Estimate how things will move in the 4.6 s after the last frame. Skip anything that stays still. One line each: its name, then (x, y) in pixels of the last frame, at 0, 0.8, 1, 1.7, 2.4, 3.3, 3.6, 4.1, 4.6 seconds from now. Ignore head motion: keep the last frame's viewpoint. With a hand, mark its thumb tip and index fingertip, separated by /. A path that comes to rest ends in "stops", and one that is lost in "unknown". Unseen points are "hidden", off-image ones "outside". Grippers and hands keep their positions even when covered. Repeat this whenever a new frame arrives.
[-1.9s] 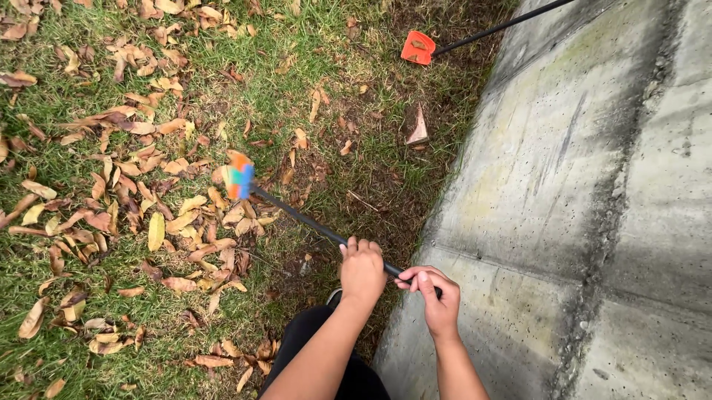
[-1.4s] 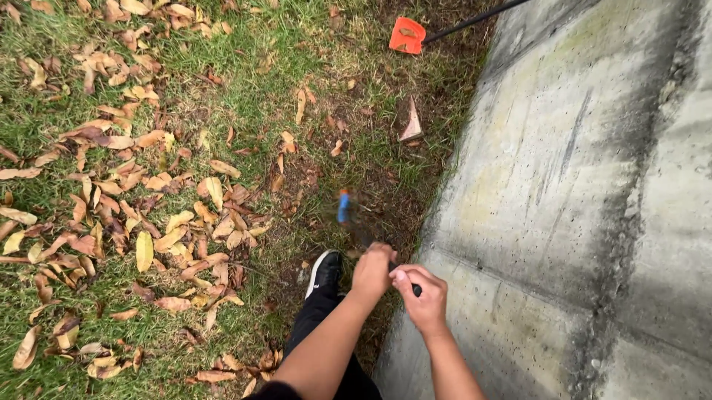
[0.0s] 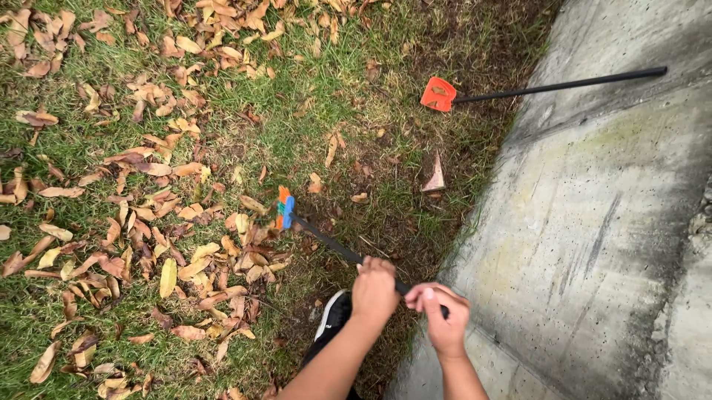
small broom with black handle and blue-orange head: (339, 248) (382, 251) (342, 259) (333, 241) (414, 264) (343, 261) (301, 253) (234, 319) (175, 391)
left hand: (378, 284)/(382, 272) (407, 283)/(407, 276) (382, 286)/(381, 274) (382, 279)/(378, 270) (444, 283)/(434, 289) (384, 270)/(375, 277) (367, 251)/(361, 264) (299, 285)/(299, 296) (244, 335)/(247, 348)
right hand: (422, 289)/(415, 305) (423, 282)/(417, 292) (414, 287)/(407, 302) (426, 285)/(413, 295) (449, 302)/(450, 301) (408, 290)/(400, 278) (424, 280)/(415, 268) (318, 326)/(317, 334) outside

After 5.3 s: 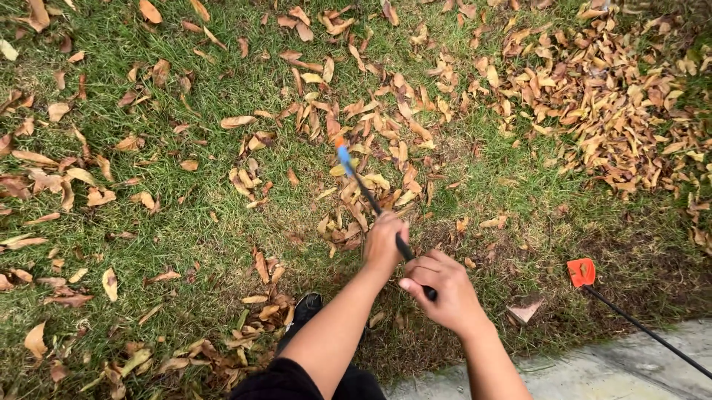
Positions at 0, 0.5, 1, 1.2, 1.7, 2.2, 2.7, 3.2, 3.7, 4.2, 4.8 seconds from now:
small broom with black handle and blue-orange head: (376, 208) (339, 244) (349, 258) (376, 228) (365, 260) (365, 248) (382, 211) (377, 244) (355, 267) (344, 277) (354, 273)
left hand: (402, 224)/(402, 239) (367, 254)/(369, 264) (391, 255)/(390, 272) (410, 232)/(409, 250) (397, 257)/(396, 272) (406, 245)/(403, 253) (417, 224)/(410, 233) (410, 267)/(405, 264) (383, 273)/(374, 280) (380, 280)/(377, 287) (383, 281)/(379, 290)
right hand: (401, 284)/(412, 282) (365, 285)/(380, 292) (398, 274)/(407, 283) (402, 273)/(414, 277) (410, 275)/(405, 278) (427, 265)/(423, 268) (435, 262)/(435, 257) (442, 290)/(435, 286) (384, 293)/(384, 289) (394, 296)/(392, 300) (390, 302)/(390, 297)

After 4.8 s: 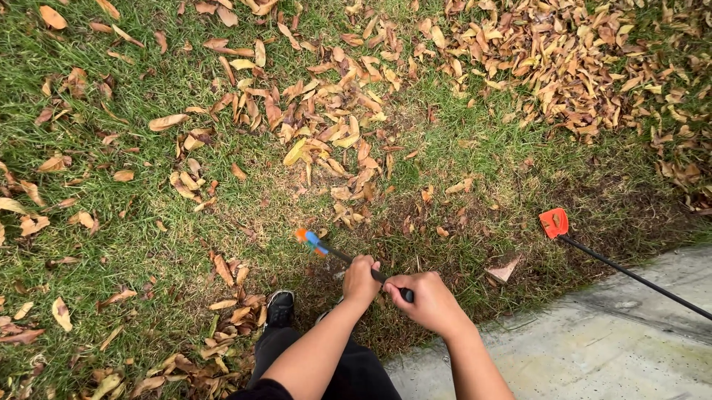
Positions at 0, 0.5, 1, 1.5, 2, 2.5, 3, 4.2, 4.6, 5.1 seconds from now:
small broom with black handle and blue-orange head: (347, 259) (373, 246) (396, 204) (406, 206) (387, 212) (381, 221) (399, 241) (384, 221) (392, 196) (402, 190)
left hand: (379, 263)/(375, 272) (411, 248)/(406, 258) (430, 224)/(420, 234) (430, 228)/(423, 238) (410, 235)/(406, 241) (407, 240)/(401, 246) (426, 254)/(418, 261) (408, 237)/(402, 248) (414, 213)/(407, 223) (422, 211)/(415, 218)
right hand: (387, 290)/(387, 284) (439, 276)/(435, 265) (447, 273)/(444, 262) (447, 270)/(443, 261) (431, 271)/(429, 263) (426, 273)/(423, 265) (441, 275)/(438, 269) (425, 268)/(423, 261) (444, 267)/(442, 258) (444, 260)/(444, 251)

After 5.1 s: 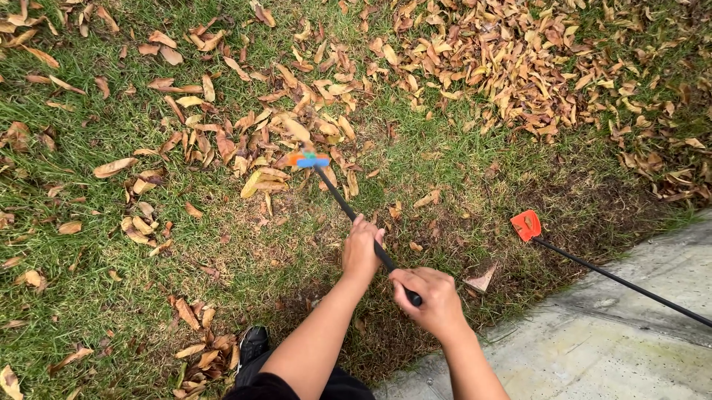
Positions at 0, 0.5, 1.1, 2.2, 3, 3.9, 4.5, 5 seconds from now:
small broom with black handle and blue-orange head: (352, 214) (360, 211) (371, 221) (291, 243) (144, 304) (136, 297) (81, 313) (127, 230)
left hand: (380, 231)/(375, 239) (388, 227)/(385, 236) (400, 234)/(394, 242) (329, 253)/(332, 236) (200, 292)/(196, 292) (199, 288)/(196, 299) (159, 316)/(169, 310) (186, 229)/(187, 247)
right hand: (396, 283)/(393, 273) (401, 283)/(400, 274) (420, 280)/(419, 276) (368, 251)/(369, 245) (170, 345)/(170, 337) (173, 326)/(173, 326) (137, 335)/(144, 331) (137, 311)/(144, 305)

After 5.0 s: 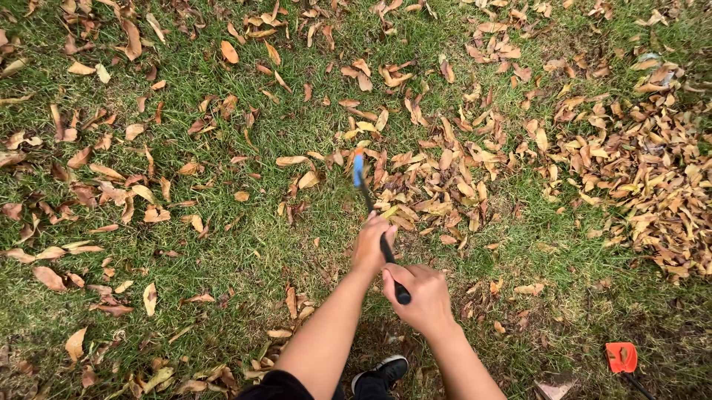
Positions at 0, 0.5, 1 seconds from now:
small broom with black handle and blue-orange head: (372, 211) (331, 236) (320, 257)
left hand: (395, 225)/(388, 239) (362, 257)/(359, 261) (351, 268)/(346, 272)
right hand: (387, 273)/(388, 270) (366, 285)/(365, 276) (363, 287)/(360, 283)

